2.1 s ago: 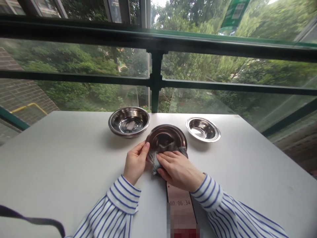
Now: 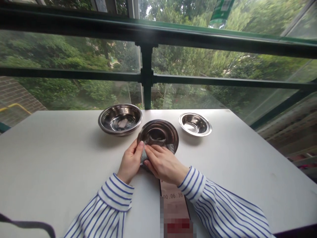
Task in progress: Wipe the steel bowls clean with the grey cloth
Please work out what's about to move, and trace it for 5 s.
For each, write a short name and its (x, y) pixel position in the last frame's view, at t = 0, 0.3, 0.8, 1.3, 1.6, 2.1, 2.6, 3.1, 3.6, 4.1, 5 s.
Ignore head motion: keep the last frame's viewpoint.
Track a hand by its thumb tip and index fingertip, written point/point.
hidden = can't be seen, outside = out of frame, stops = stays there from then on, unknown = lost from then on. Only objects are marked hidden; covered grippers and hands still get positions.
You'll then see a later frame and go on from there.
grey cloth: (157, 147) (165, 146) (165, 146) (164, 148) (155, 149) (155, 150) (156, 150) (164, 149) (157, 148) (155, 150) (154, 152)
right hand: (146, 163)/(144, 148) (157, 166)/(153, 156) (157, 167)/(153, 157) (157, 168)/(152, 158) (146, 164)/(146, 155) (149, 167)/(146, 154) (151, 168)/(146, 157) (157, 169)/(151, 161) (148, 165)/(144, 151) (150, 167)/(145, 154) (153, 153)/(150, 144)

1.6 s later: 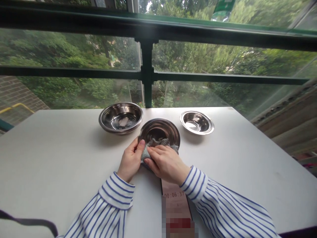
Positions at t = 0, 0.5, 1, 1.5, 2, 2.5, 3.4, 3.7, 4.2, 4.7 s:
grey cloth: (157, 147) (156, 149) (157, 148) (165, 147) (158, 146) (156, 148) (155, 151) (154, 155) (158, 150) (161, 148)
left hand: (145, 141)/(148, 136) (145, 141)/(147, 137) (144, 141)/(147, 139) (144, 140)/(148, 141) (146, 141)/(149, 135) (143, 141)/(148, 137) (146, 141)/(150, 137) (146, 141)/(150, 138) (144, 141)/(148, 137) (140, 140)/(145, 142)
right hand: (148, 162)/(148, 153) (150, 165)/(147, 153) (153, 167)/(147, 155) (158, 167)/(152, 159) (150, 163)/(145, 150) (151, 165)/(147, 153) (155, 151)/(151, 143) (154, 156)/(148, 148) (156, 163)/(149, 152) (152, 165)/(146, 154)

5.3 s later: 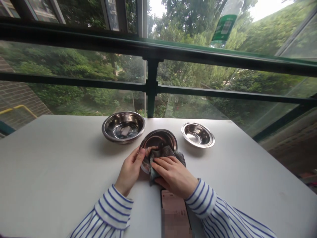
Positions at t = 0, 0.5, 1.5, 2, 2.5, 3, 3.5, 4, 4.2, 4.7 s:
grey cloth: (163, 159) (168, 160) (154, 163) (157, 164) (158, 165) (150, 170) (149, 163) (155, 164) (147, 165) (148, 165)
left hand: (146, 150)/(150, 145) (144, 150)/(148, 144) (144, 149)/(148, 146) (142, 149)/(148, 147) (141, 148)/(147, 146) (145, 152)/(144, 142) (141, 148)/(146, 145) (140, 148)/(146, 146) stops
right hand: (157, 179)/(150, 166) (171, 162)/(164, 154) (163, 174)/(153, 163) (160, 175)/(154, 165) (161, 174)/(155, 164) (150, 171)/(146, 158) (156, 174)/(148, 162) (162, 176)/(156, 170) (152, 179)/(146, 166) (152, 176)/(146, 164)

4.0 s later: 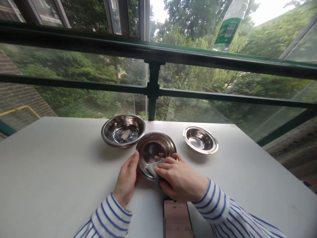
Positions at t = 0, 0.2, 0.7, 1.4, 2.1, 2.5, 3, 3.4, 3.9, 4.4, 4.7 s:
grey cloth: (156, 169) (147, 171) (148, 170) (153, 169) (150, 169) (147, 171) (151, 171) (163, 168) (159, 169) (153, 170) (149, 169)
right hand: (162, 183)/(157, 176) (152, 185)/(146, 172) (152, 182)/(147, 169) (157, 179)/(151, 168) (154, 179)/(150, 168) (149, 179)/(144, 164) (154, 180)/(149, 170) (167, 176)/(161, 171) (160, 180)/(157, 173) (156, 182)/(153, 174) (150, 182)/(148, 172)

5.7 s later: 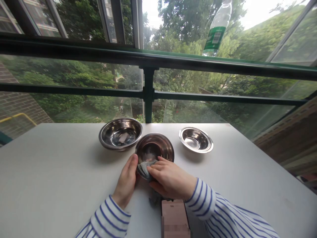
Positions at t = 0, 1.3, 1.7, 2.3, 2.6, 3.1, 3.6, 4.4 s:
grey cloth: (149, 172) (148, 170) (146, 169) (148, 170) (157, 167) (157, 170) (147, 170) (158, 165)
right hand: (152, 185)/(149, 176) (150, 183)/(145, 169) (148, 183)/(144, 169) (152, 184)/(148, 172) (162, 176)/(158, 173) (162, 180)/(159, 175) (151, 182)/(146, 168) (161, 174)/(157, 169)

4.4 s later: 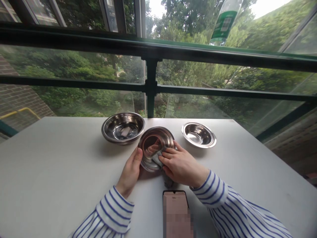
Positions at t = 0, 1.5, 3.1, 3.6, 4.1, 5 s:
steel bowl: (157, 149) (158, 147) hidden hidden (162, 155) (162, 156)
grey cloth: (159, 159) (151, 164) (160, 160) (154, 160) (153, 166) (151, 160)
right hand: (163, 168)/(159, 162) (154, 171)/(147, 165) (158, 156)/(153, 149) (157, 156)/(151, 152) (159, 166)/(155, 169) (155, 160)/(151, 159)

